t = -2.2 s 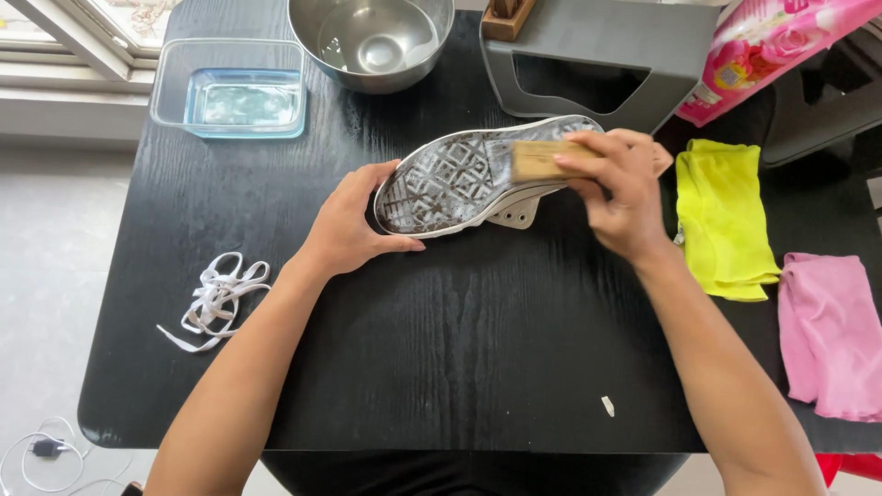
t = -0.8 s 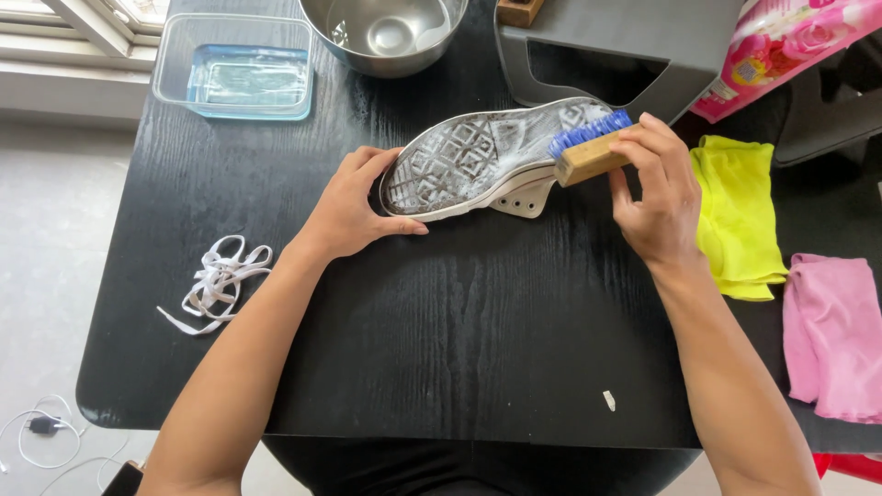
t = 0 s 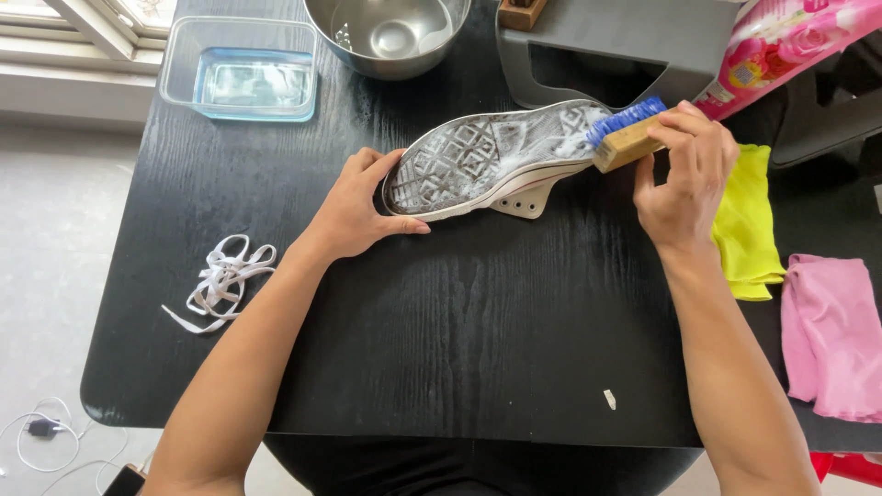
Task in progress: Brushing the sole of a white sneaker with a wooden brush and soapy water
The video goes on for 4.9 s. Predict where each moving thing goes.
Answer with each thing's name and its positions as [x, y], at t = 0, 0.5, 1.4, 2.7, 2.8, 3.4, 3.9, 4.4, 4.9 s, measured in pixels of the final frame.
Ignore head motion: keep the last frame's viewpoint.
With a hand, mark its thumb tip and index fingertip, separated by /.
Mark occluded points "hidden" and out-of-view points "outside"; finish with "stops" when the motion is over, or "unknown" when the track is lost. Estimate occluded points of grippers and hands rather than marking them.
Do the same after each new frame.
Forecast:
wooden brush with blue bristles: [631, 135] [606, 138] [599, 144] [614, 131] [638, 125] [595, 138] [583, 143] [601, 134] [638, 121]
right hand: [649, 144]/[656, 134] [626, 153]/[620, 129] [601, 169]/[609, 141] [605, 154]/[619, 128] [627, 148]/[644, 123] [594, 162]/[604, 136] [579, 169]/[579, 146] [602, 157]/[602, 134] [642, 142]/[649, 116]

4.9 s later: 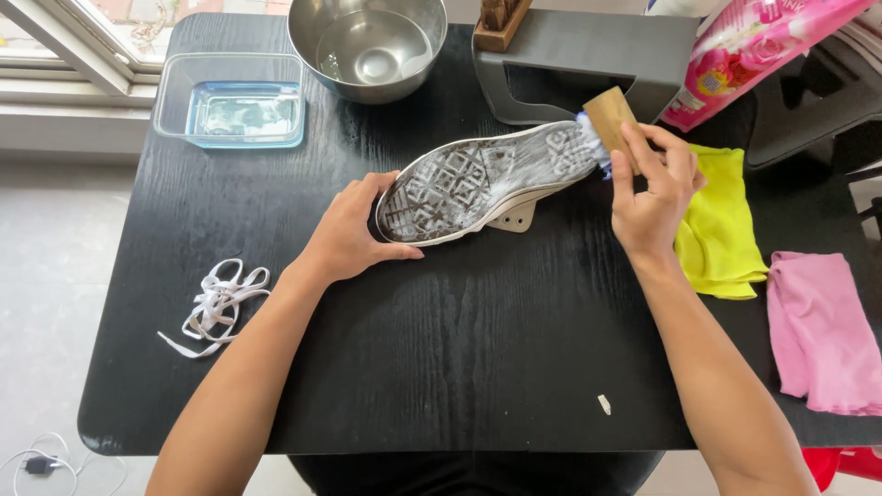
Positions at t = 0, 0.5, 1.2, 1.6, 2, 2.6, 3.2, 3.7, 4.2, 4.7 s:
wooden brush with blue bristles: [612, 132] [606, 136] [611, 134] [598, 151] [585, 159] [559, 172] [574, 157] [568, 159] [580, 151] [566, 153]
left hand: [418, 261]/[393, 183] [415, 259]/[393, 181] [407, 258]/[389, 181] [406, 257]/[388, 179] [408, 260]/[388, 177] [421, 257]/[390, 162] [424, 263]/[397, 180] stops
right hand: [617, 152]/[622, 127] [616, 155]/[620, 131] [624, 149]/[626, 128] [594, 169]/[607, 146] [579, 177]/[591, 154] [550, 195]/[563, 173] [569, 176]/[579, 155] [558, 182]/[571, 156] [572, 174]/[585, 150] [561, 175]/[572, 151]

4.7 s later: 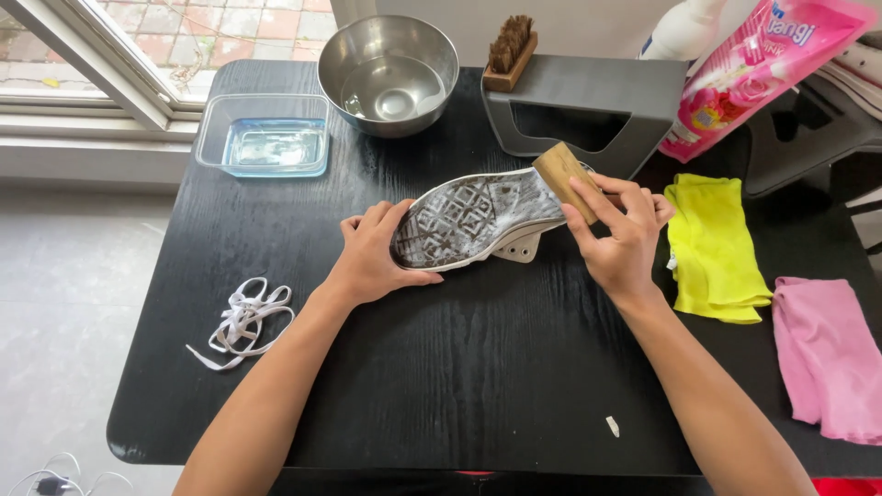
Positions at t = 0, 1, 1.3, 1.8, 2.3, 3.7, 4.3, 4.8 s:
wooden brush with blue bristles: [568, 182] [547, 202] [569, 185] [580, 175] [576, 182] [587, 176] [565, 177] [590, 173]
right hand: [563, 202]/[573, 181] [552, 217]/[549, 203] [575, 202]/[576, 183] [582, 194]/[587, 172] [583, 209]/[580, 181] [598, 196]/[593, 172] [571, 201]/[570, 181] [589, 196]/[597, 174]

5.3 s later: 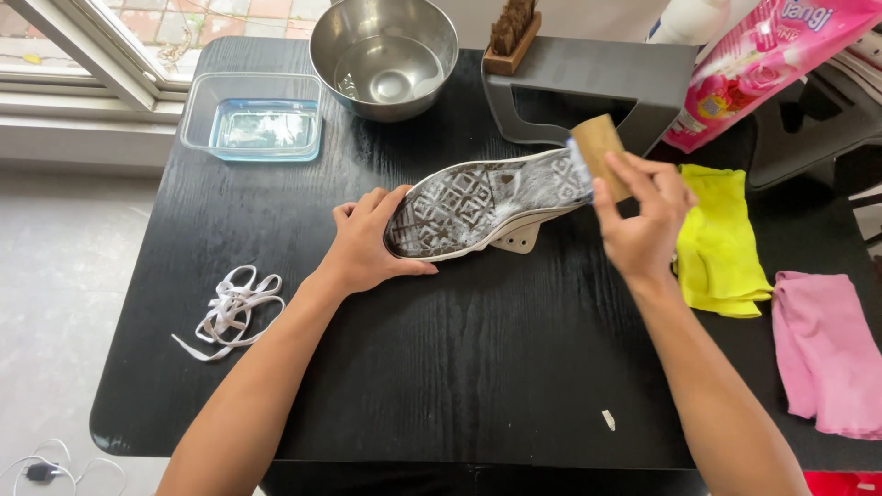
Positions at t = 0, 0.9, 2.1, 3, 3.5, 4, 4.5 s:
wooden brush with blue bristles: [601, 158] [606, 175] [612, 172] [559, 184] [512, 222] [544, 191] [526, 185]
left hand: [432, 277]/[409, 192] [434, 276]/[410, 189] [433, 277]/[410, 188] [439, 275]/[413, 198] [444, 276]/[416, 203] stops
right hand: [598, 178]/[608, 157] [602, 192]/[613, 171] [608, 186]/[618, 166] [567, 209]/[590, 185] [532, 229]/[517, 223] [568, 190]/[553, 176] [569, 191]/[518, 168]

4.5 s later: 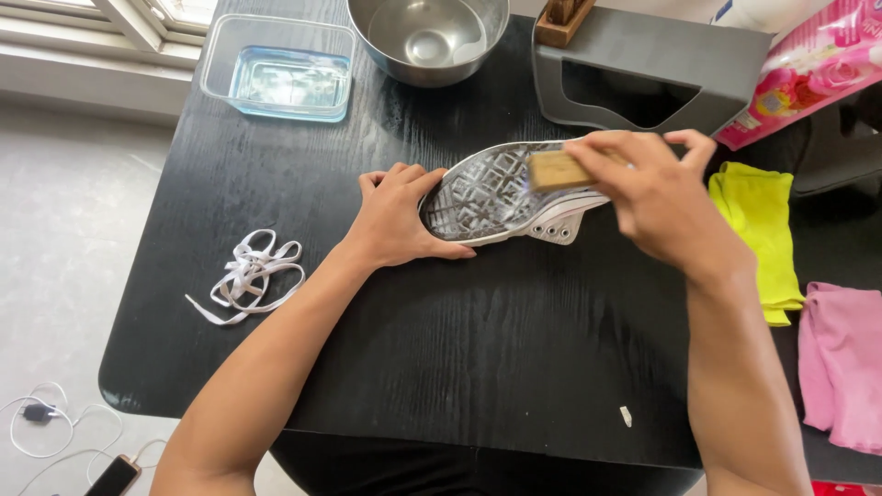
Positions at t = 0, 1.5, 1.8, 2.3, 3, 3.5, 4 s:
wooden brush with blue bristles: [573, 169] [556, 163] [562, 148] [583, 146] [550, 160] [542, 183] [553, 187]
right hand: [619, 181]/[567, 151] [579, 189]/[564, 143] [581, 179]/[569, 125] [599, 170]/[587, 126] [568, 181]/[554, 142] [562, 196]/[547, 159] [575, 197]/[569, 179]

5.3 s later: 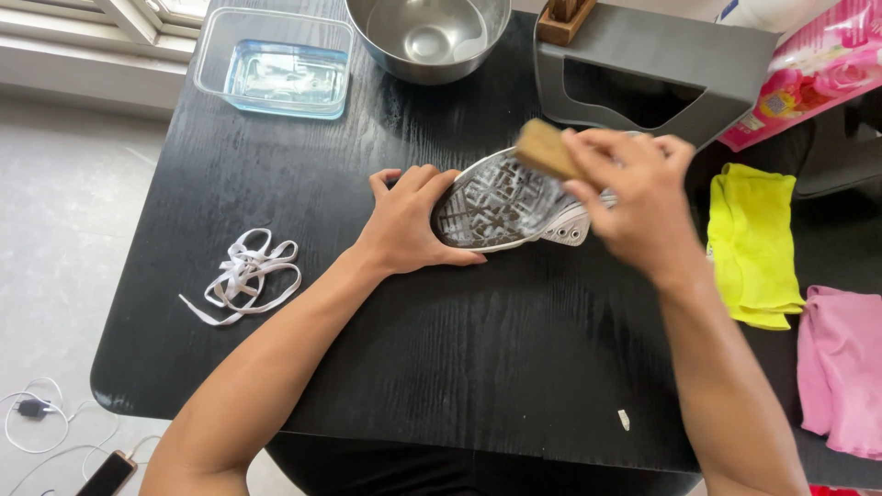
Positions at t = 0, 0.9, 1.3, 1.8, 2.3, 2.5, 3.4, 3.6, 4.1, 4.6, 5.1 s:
white sneaker: [544, 192] [527, 190] stops
wooden brush with blue bristles: [560, 156] [633, 158] [619, 168] [593, 185] [563, 148] [624, 148] [652, 166] [627, 185] [635, 159] [644, 160] [655, 157]
left hand: [483, 263]/[460, 179] [457, 258]/[442, 176] [456, 258]/[443, 176] [455, 259]/[446, 161] stops
right hand: [564, 186]/[561, 142] [627, 186]/[638, 137] [637, 192]/[614, 155] [608, 197]/[580, 170] [566, 171]/[558, 134] [630, 169]/[623, 124] [656, 191]/[654, 148] [629, 209]/[627, 165] [627, 186]/[643, 141] [634, 184]/[656, 145] [644, 178]/[669, 148]

